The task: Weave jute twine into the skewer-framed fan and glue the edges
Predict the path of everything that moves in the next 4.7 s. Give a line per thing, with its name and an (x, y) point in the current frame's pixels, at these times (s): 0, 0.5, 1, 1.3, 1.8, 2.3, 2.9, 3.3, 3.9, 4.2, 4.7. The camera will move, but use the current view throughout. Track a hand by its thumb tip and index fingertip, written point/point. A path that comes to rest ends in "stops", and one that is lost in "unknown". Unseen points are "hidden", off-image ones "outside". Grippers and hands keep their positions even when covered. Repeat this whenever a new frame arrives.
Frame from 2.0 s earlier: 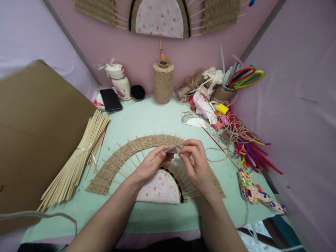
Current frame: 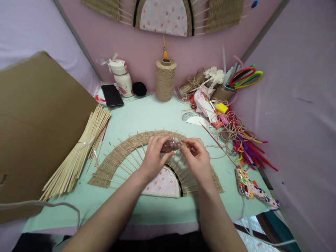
left hand: (174, 151)/(172, 137) (173, 151)/(179, 142) (172, 152)/(177, 140) (178, 156)/(174, 140) (169, 149)/(170, 149) (167, 147)/(168, 151) (170, 151)/(171, 156) (173, 154)/(172, 159) (174, 150)/(170, 148) (166, 141)/(165, 142) (169, 146)/(165, 145)
right hand: (181, 145)/(182, 143) (181, 145)/(182, 149) (183, 144)/(180, 143) (184, 145)/(183, 145) (175, 149)/(171, 148) (172, 151)/(173, 147) (174, 151)/(175, 154) (178, 153)/(178, 156) (174, 155)/(179, 153) (180, 153)/(180, 147) (175, 156)/(176, 152)

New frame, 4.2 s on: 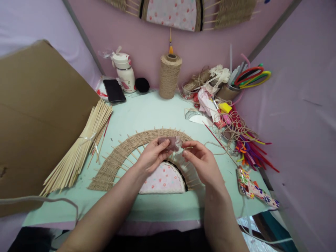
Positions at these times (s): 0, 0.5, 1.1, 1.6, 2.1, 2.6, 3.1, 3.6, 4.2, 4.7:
left hand: (171, 139)/(169, 140) (173, 143)/(169, 143) (174, 145)/(168, 144) (176, 146)/(169, 143) (177, 148)/(170, 143) (179, 152)/(170, 145) (180, 152)/(171, 147) (176, 146)/(169, 144) stops
right hand: (184, 151)/(184, 145) (179, 155)/(180, 150) (176, 158)/(176, 151) (174, 157)/(172, 152) (184, 153)/(184, 147) (184, 153)/(185, 155) (184, 153)/(185, 155) (195, 148)/(204, 141) (180, 156)/(187, 141) (184, 154)/(196, 148)

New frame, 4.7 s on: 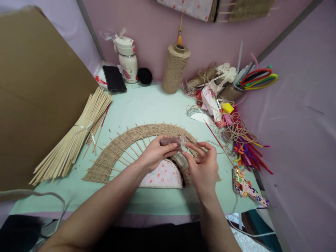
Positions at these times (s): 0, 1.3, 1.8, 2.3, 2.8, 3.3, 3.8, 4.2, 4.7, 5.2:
small clear bag of brown beads: (172, 143) (171, 139) (176, 148) (175, 150) (177, 149) (176, 148) (176, 149) (178, 147) (174, 149) (177, 155)
left hand: (178, 144)/(172, 140) (178, 143)/(171, 136) (180, 148)/(180, 148) (176, 144)/(177, 148) (178, 141)/(177, 141) (175, 139)/(176, 140) (178, 144)/(179, 143) (176, 141)/(178, 142) (175, 142)/(176, 141) (186, 151)/(186, 155)
right hand: (185, 150)/(197, 145) (179, 146)/(180, 141) (185, 148)/(180, 150) (181, 147)/(178, 151) (185, 143)/(184, 143) (183, 143)/(182, 141) (181, 145)/(180, 146) (184, 144)/(184, 142) (188, 144)/(186, 148) (195, 155)/(193, 158)

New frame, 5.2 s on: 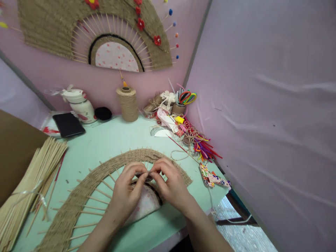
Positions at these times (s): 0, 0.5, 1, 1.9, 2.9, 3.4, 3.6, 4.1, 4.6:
small clear bag of brown beads: (149, 178) (157, 177) (156, 169) (131, 129) stops
black pipe cleaner: hidden hidden hidden hidden hidden (223, 156) (207, 154) (159, 147) (81, 186)
left hand: (145, 172)/(147, 175) (166, 172)/(167, 177) (170, 160)/(170, 160) (181, 140)/(186, 124) (205, 138)/(205, 138) (201, 145)/(205, 144) (202, 151)/(208, 143) (151, 149)/(155, 138) (87, 188)/(94, 193)
right hand: (152, 172)/(151, 175) (175, 173)/(177, 180) (181, 167)/(182, 172) (233, 166)/(227, 162) (212, 156)/(210, 158) (238, 167)/(235, 172) unknown

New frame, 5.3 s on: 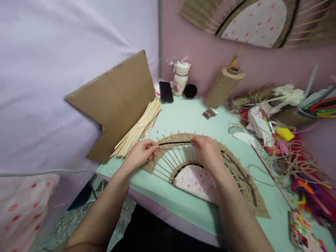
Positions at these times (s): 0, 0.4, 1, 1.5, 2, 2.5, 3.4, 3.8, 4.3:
black pipe cleaner: (184, 142) (185, 137) (196, 148) (197, 146) (194, 152) (196, 160) (198, 167) (196, 167) (193, 162)
left hand: (161, 146)/(159, 150) (166, 149)/(163, 154) (172, 160)/(177, 161) (171, 167)/(169, 169) (163, 161)/(167, 163) (160, 161)/(162, 162) (154, 162)/(161, 162) (157, 163)/(157, 167) (153, 164)/(153, 156)
right hand: (192, 141)/(189, 143) (186, 144)/(181, 136) (185, 152)/(179, 153) (178, 156)/(172, 159) (171, 162)/(168, 160) (163, 157)/(164, 161) (161, 158)/(163, 162) stops

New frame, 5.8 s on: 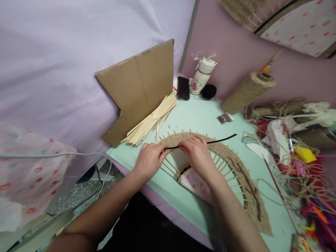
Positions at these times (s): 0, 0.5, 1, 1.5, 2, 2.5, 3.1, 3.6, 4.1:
black pipe cleaner: (200, 143) (197, 138) (190, 136) (188, 137) (186, 136) (186, 138) (190, 141) (200, 153) (200, 152)
left hand: (169, 151)/(168, 150) (165, 151)/(164, 156) (163, 152)/(163, 150) (161, 152)/(162, 153) (163, 151)/(166, 149) (163, 150)/(166, 149) (164, 147)/(165, 149) stops
right hand: (180, 145)/(178, 148) (181, 141)/(178, 146) (178, 139)/(176, 143) (177, 140)/(175, 142) (175, 141)/(173, 143) (178, 139)/(177, 141) (173, 143)/(175, 144) stops

